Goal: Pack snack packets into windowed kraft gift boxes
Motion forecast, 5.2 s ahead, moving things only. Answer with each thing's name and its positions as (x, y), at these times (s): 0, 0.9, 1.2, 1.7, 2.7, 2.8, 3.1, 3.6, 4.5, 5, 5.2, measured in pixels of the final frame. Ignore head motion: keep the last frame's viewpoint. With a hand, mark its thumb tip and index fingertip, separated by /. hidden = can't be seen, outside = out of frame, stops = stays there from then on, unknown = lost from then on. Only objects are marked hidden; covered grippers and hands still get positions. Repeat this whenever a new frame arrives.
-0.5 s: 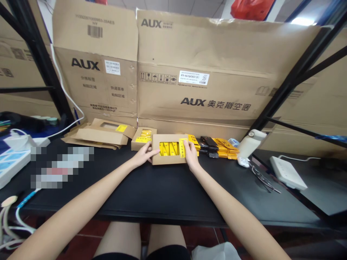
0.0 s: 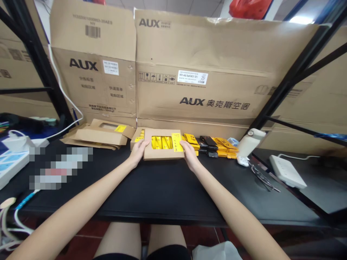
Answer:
kraft window box filled with yellow packets: (163, 144) (176, 138) (167, 141) (166, 142) (163, 140) stops
empty kraft window box with yellow label: (110, 129) (110, 129) (110, 129) (110, 129) (110, 129) (110, 129) (106, 129) (106, 124) (167, 148) (161, 150) (159, 148)
left hand: (149, 140)/(151, 142) (151, 143)/(148, 139) (153, 146)/(150, 140) (157, 145)/(153, 141) (139, 135)/(139, 134) (132, 132)/(132, 130) (125, 136)/(116, 128) (124, 133)/(118, 127) (166, 171)/(174, 159) (157, 151)/(159, 146) (152, 142)/(145, 130)
right hand: (180, 141)/(178, 142) (185, 140)/(187, 140) (174, 145)/(177, 142) (174, 148)/(177, 143) (173, 150)/(174, 145) (173, 150)/(174, 146) (173, 150)/(173, 146) (173, 150)/(173, 146) (183, 139)/(169, 148) (172, 150)/(169, 147) (170, 150)/(168, 147)

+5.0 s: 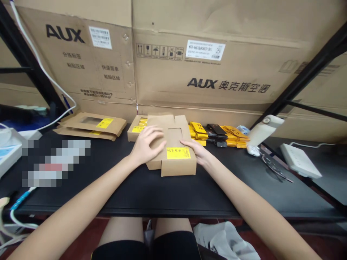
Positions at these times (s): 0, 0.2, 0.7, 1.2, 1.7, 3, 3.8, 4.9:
empty kraft window box with yellow label: (172, 144) (169, 142) (168, 142) (171, 152) (170, 151) (174, 159) (169, 164) (171, 168)
left hand: (164, 144)/(166, 137) (158, 133)/(149, 119) (159, 132)/(159, 129) (158, 132)/(160, 133) (165, 141)/(159, 129) (162, 139)/(168, 139) (163, 138)/(165, 132) (162, 137)/(168, 136)
right hand: (180, 141)/(175, 138) (178, 141)/(174, 138) (180, 138)/(176, 138) (181, 137)/(177, 138) (187, 135)/(181, 136) (186, 136)/(182, 128) (187, 137)/(182, 140) (185, 136)/(181, 141)

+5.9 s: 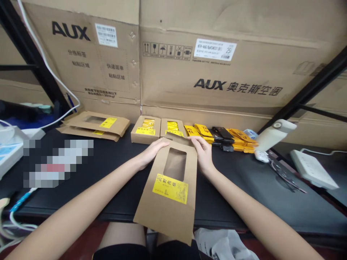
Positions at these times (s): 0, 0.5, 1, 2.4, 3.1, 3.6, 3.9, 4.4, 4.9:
empty kraft window box with yellow label: (170, 181) (167, 181) (167, 180) (171, 187) (170, 186) (170, 187) (172, 187) (174, 189) (173, 190)
left hand: (171, 141)/(175, 140) (168, 140)/(169, 142) (169, 139)/(166, 142) (167, 140)/(169, 143) (165, 141)/(169, 142) (166, 143)/(168, 143) (167, 144)/(167, 145) (169, 145)/(170, 143) (169, 146)/(170, 145)
right hand: (193, 138)/(190, 139) (185, 142)/(180, 140) (184, 143)/(177, 141) (179, 146)/(174, 145) (180, 147)/(175, 147) (181, 149)/(175, 146) (181, 150)/(175, 146) (179, 148)/(175, 146) (178, 149)/(173, 146)

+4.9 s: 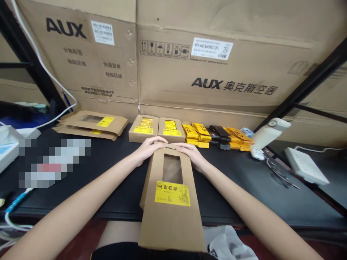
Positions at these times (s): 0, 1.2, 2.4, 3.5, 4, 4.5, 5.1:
empty kraft window box with yellow label: (172, 188) (175, 180) (166, 171) (165, 174) stops
left hand: (167, 145)/(169, 144) (165, 140)/(165, 141) (161, 139)/(163, 127) (161, 140)/(165, 139) (163, 138)/(167, 140) (162, 139)/(166, 140) (160, 139)/(166, 138)
right hand: (176, 148)/(172, 145) (179, 146)/(174, 145) (183, 142)/(173, 139) (180, 143)/(173, 141) stops

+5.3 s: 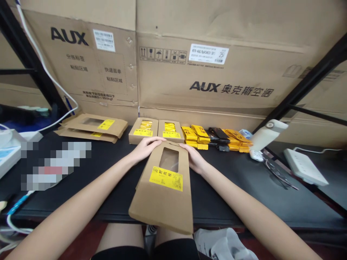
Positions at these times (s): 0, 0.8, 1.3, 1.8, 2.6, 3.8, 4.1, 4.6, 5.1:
left hand: (162, 141)/(167, 142) (166, 148)/(167, 146) (165, 145)/(162, 146) (163, 142)/(161, 144) (162, 142)/(161, 140) (161, 140)/(163, 138) (160, 139)/(163, 136) (160, 138)/(162, 138) (159, 136)/(162, 138)

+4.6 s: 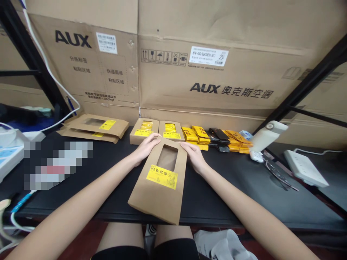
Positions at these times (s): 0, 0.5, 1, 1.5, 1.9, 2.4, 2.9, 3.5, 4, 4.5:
empty kraft window box with yellow label: (162, 175) (160, 173) (160, 173) (162, 152) (168, 150) (165, 147) (162, 140) (160, 135) (162, 138) (162, 137)
left hand: (160, 139)/(162, 139) (160, 137)/(162, 138) (158, 136)/(159, 139) (143, 126)/(144, 129) (144, 127)/(142, 129) (146, 126)/(141, 129) (139, 124)/(137, 125) (132, 122)/(134, 124) stops
right hand: (181, 143)/(176, 143) (182, 142)/(177, 143) (183, 143)/(179, 143) (178, 146)/(174, 142) (179, 144)/(178, 143) (184, 140)/(182, 141) (189, 139)/(190, 137) (179, 149)/(175, 147) (176, 158)/(165, 161) (177, 153)/(169, 150)

